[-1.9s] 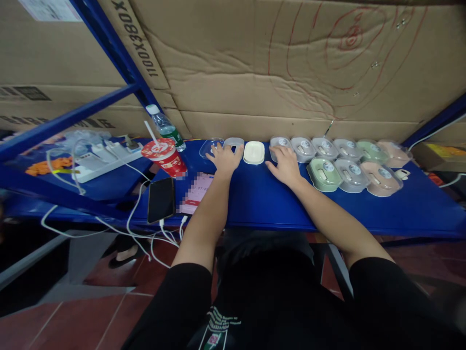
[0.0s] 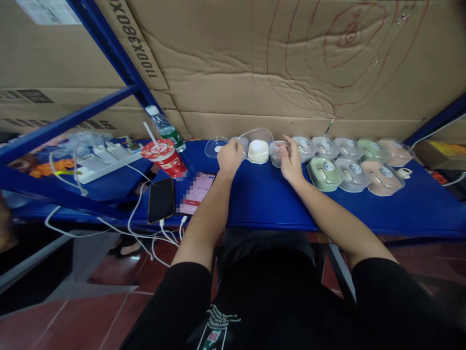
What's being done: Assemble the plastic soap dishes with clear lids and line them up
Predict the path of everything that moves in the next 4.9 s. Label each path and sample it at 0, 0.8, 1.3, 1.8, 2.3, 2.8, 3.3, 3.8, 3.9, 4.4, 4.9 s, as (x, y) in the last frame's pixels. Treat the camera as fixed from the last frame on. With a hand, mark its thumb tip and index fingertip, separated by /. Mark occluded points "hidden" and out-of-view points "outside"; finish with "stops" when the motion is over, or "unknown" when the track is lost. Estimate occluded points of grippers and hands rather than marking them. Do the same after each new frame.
clear plastic lid: (256, 138) (217, 143) stops
gray soap dish base: (278, 153) (281, 151) (279, 151) (279, 151) (280, 152) (280, 151) (279, 149) (280, 146) (278, 144) (274, 142) (290, 135)
left hand: (237, 143)/(238, 145) (211, 141)/(203, 135) (229, 146)/(225, 143) (219, 150)/(221, 146) (218, 150)/(221, 146) (221, 151)/(222, 146) (247, 147)/(249, 146) (275, 163)/(276, 163) (276, 160)/(278, 157) (274, 160)/(271, 161) (260, 154)/(263, 153)
right hand: (275, 147)/(279, 132) (266, 157)/(266, 148) (273, 159)/(277, 148) (274, 162)/(272, 157) (275, 163)/(273, 157) (276, 162)/(272, 159) (277, 155)/(275, 150) (280, 151)/(278, 147) (281, 147)/(278, 144) (270, 148)/(274, 146) (289, 140)/(290, 138)

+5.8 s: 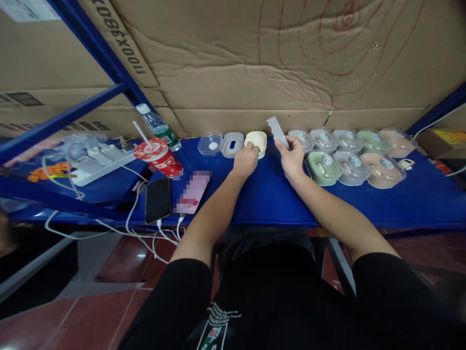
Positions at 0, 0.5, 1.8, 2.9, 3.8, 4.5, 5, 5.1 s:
gray soap dish base: (277, 133) (276, 134) (258, 131) (232, 139) stops
clear plastic lid: (301, 139) (301, 139) (301, 139) (301, 139) (301, 139) (301, 139) (291, 140) (287, 140)
gray soap dish base: (303, 143) (303, 143) (303, 143) (303, 143) (303, 143) (303, 143) (291, 144) (287, 144)
left hand: (257, 154)/(258, 153) (257, 156)/(256, 153) (268, 151)/(271, 147) (234, 151)/(233, 145) (232, 150)/(237, 145) (239, 148)/(236, 143) (245, 144)/(244, 140) (246, 144)/(245, 140)
right hand: (276, 139)/(278, 137) (274, 140)/(279, 138) (270, 144)/(270, 140) (257, 162)/(256, 147) (256, 164)/(256, 150) (262, 157)/(265, 140) (276, 150)/(282, 136) (275, 150)/(282, 136)

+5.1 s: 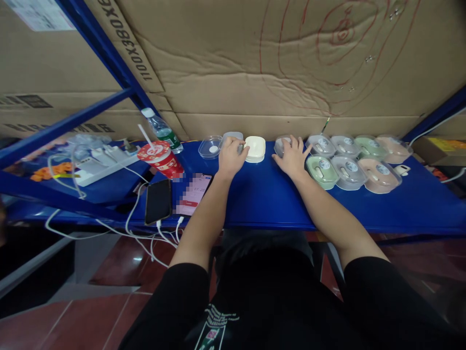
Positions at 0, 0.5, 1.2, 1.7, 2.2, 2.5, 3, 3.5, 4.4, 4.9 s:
clear plastic lid: (286, 145) (289, 131) (261, 131) (235, 116) (207, 142) stops
gray soap dish base: (285, 149) (288, 151) (288, 151) (288, 151) (288, 151) (288, 151) (290, 150) (285, 148) (275, 138) (289, 135)
cream drip tray: hidden hidden hidden hidden hidden hidden hidden hidden (272, 140) (252, 127)
left hand: (246, 148)/(245, 144) (261, 156)/(258, 145) (266, 156)/(273, 153) (237, 139)/(237, 137) (209, 149)/(207, 145) (213, 152)/(211, 149) (216, 151)/(215, 147) (226, 144)/(225, 140) (274, 159)/(275, 159) (256, 149)/(259, 147)
right hand: (275, 155)/(281, 141) (287, 135)/(289, 128) (276, 144)/(276, 128) (254, 163)/(259, 140) (258, 163)/(260, 143) (261, 161)/(263, 141) (267, 156)/(271, 142) (276, 158)/(280, 147) (279, 142)/(275, 146) (295, 135)/(286, 138)

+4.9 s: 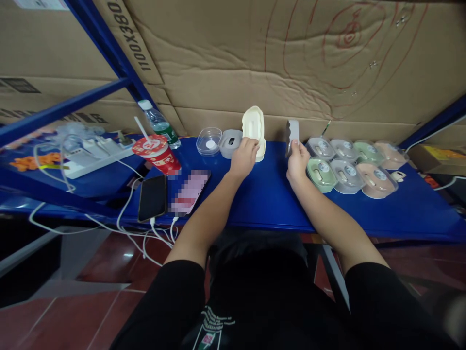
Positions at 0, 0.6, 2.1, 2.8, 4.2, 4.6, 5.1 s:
gray soap dish base: (292, 136) (283, 139) (276, 136) (228, 123) (232, 137) stops
cream drip tray: (253, 126) (258, 143) stops
clear plastic lid: (322, 171) (322, 171) (322, 171) (322, 171) (322, 171) (325, 170) (283, 157)
green soap dish base: (322, 176) (322, 176) (322, 176) (322, 176) (322, 176) (326, 176) (282, 160)
left hand: (256, 148)/(259, 147) (260, 155)/(261, 154) (267, 156)/(265, 146) (233, 139)/(235, 133) (245, 145)/(243, 140) (258, 152)/(257, 145) (256, 151)/(256, 144)
right hand: (296, 137)/(286, 139) (283, 141)/(277, 144) (284, 140)/(274, 141) (258, 157)/(269, 143) (259, 162)/(269, 141) (276, 161)/(286, 146) (274, 169)/(282, 148)

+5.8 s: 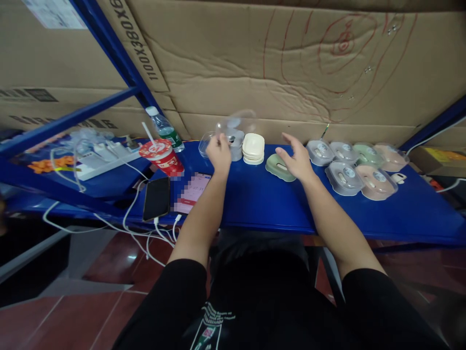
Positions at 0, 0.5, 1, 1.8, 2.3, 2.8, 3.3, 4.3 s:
clear plastic lid: (237, 123) (206, 136) (210, 140) stops
green soap dish base: (280, 167) (279, 167) (277, 165) (285, 145) (292, 144) (286, 145) (284, 146) (232, 124)
cream drip tray: hidden hidden hidden (278, 152) (265, 131) (256, 139) stops
left hand: (220, 136)/(225, 136) (206, 140)/(198, 139) (201, 134)/(190, 132) (277, 167)/(275, 167) (260, 150)/(259, 149) (253, 149)/(253, 146) (258, 154)/(259, 153) (240, 140)/(236, 139)
right hand: (273, 148)/(277, 133) (274, 155)/(276, 142) (269, 173)/(276, 153) (287, 139)/(286, 136) (300, 133)/(288, 135) (293, 136)/(283, 137) (295, 136)/(281, 138) (303, 148)/(318, 140)

